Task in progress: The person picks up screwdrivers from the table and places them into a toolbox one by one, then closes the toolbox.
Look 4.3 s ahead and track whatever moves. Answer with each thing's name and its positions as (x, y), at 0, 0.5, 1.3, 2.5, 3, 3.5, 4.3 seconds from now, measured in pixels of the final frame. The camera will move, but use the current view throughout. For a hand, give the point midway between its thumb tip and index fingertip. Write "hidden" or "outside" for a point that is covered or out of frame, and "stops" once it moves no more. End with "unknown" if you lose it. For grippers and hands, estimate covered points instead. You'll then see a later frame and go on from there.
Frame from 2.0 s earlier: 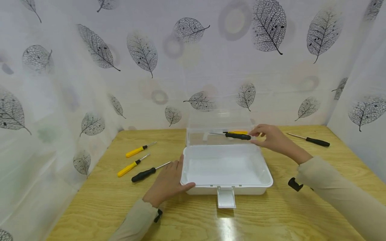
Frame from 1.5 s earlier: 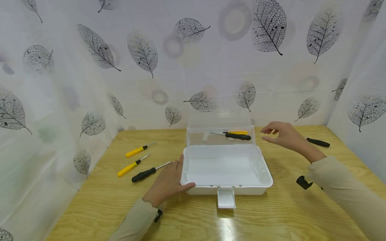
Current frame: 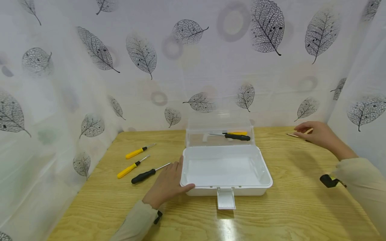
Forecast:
right hand: (295, 133) (301, 134) (307, 138) (314, 137) (315, 137) (314, 138) (316, 141)

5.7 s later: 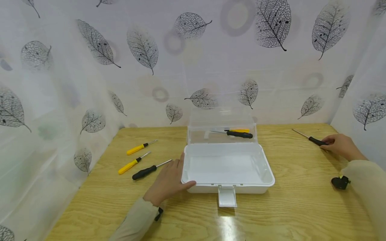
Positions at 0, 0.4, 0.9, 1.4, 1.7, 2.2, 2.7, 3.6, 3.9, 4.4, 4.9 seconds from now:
black-handled screwdriver: (313, 140) (313, 140) (313, 139) (313, 140) (313, 138) (313, 136) (309, 134) (302, 130) (298, 127) (293, 125) (287, 124)
right hand: (322, 145) (322, 145) (322, 145) (322, 144) (323, 143) (323, 141) (319, 138) (313, 135) (309, 133) (305, 130) (298, 129)

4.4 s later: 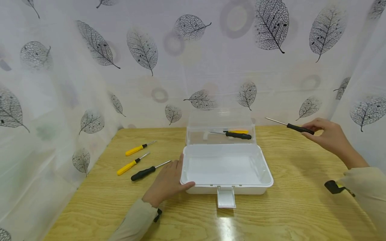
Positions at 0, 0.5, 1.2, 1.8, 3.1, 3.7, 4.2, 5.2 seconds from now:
black-handled screwdriver: (291, 127) (285, 125) (274, 124) (263, 126) (243, 131) (238, 135) (236, 137) (235, 138)
right hand: (303, 131) (296, 130) (285, 128) (275, 129) (253, 134) (248, 136) (245, 139) (244, 141)

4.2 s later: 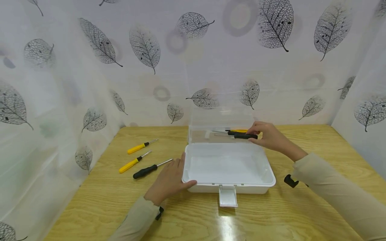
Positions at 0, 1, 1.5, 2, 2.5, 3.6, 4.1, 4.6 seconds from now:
right hand: (248, 138) (246, 140) (246, 141) (247, 142) (247, 141) (256, 139) (266, 143) (265, 155)

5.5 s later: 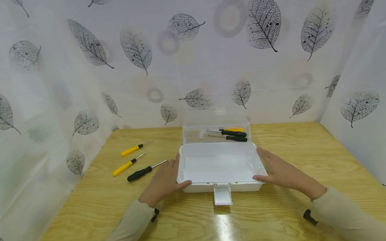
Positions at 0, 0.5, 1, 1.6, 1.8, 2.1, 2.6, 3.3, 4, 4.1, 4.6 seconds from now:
left hand: (185, 168) (185, 168) (185, 168) (185, 167) (185, 168) (184, 168) (183, 168) (172, 170) (148, 171) stops

